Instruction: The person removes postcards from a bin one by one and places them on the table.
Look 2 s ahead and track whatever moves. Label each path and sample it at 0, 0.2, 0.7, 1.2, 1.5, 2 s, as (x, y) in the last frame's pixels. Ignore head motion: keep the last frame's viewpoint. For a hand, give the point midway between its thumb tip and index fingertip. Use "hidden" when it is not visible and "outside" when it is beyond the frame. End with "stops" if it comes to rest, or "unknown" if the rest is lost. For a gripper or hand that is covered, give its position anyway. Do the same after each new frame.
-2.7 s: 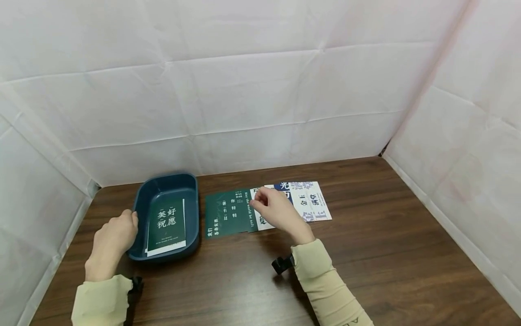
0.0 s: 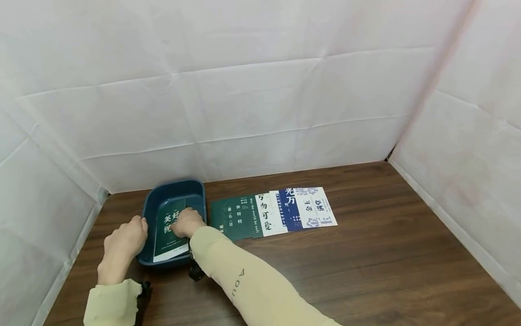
dark green postcard with four large white characters: (169, 227) (171, 227) (171, 225) (178, 226) (177, 225) (194, 202)
right hand: (183, 217) (181, 219) (183, 211) (191, 205) (189, 207) (205, 189)

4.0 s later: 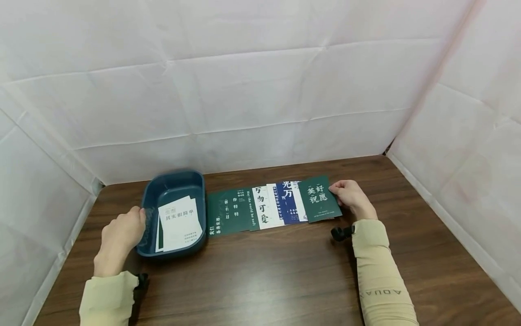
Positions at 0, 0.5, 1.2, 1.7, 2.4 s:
right hand: (330, 188) (331, 190) (331, 190) (330, 183) (282, 178)

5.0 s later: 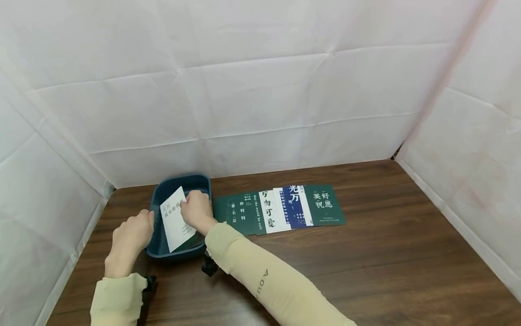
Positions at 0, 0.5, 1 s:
white postcard with a line of gray text: (177, 220) (185, 215) (196, 208)
right hand: (188, 204) (191, 197) (204, 189)

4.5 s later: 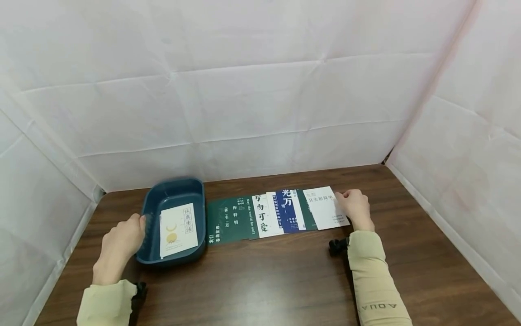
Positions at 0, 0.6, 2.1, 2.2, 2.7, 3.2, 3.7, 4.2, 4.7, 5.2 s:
white postcard with yellow moon drawing: (179, 229) (179, 229) (179, 229) (179, 229) (178, 229) (172, 228) (165, 226) (165, 227) (167, 222) (167, 213)
right hand: (339, 196) (326, 187) (178, 216) (176, 217) (179, 217) (181, 213) (181, 210) (180, 214) (181, 213) (178, 202)

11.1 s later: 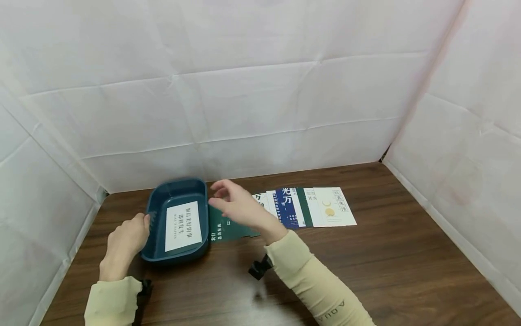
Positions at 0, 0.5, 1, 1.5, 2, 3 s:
white postcard with columns of dark green text: (183, 225) (183, 225) (183, 226) (171, 227) (170, 219) (169, 214)
right hand: (215, 194) (174, 207) (186, 209) (188, 211) (183, 216) (184, 208)

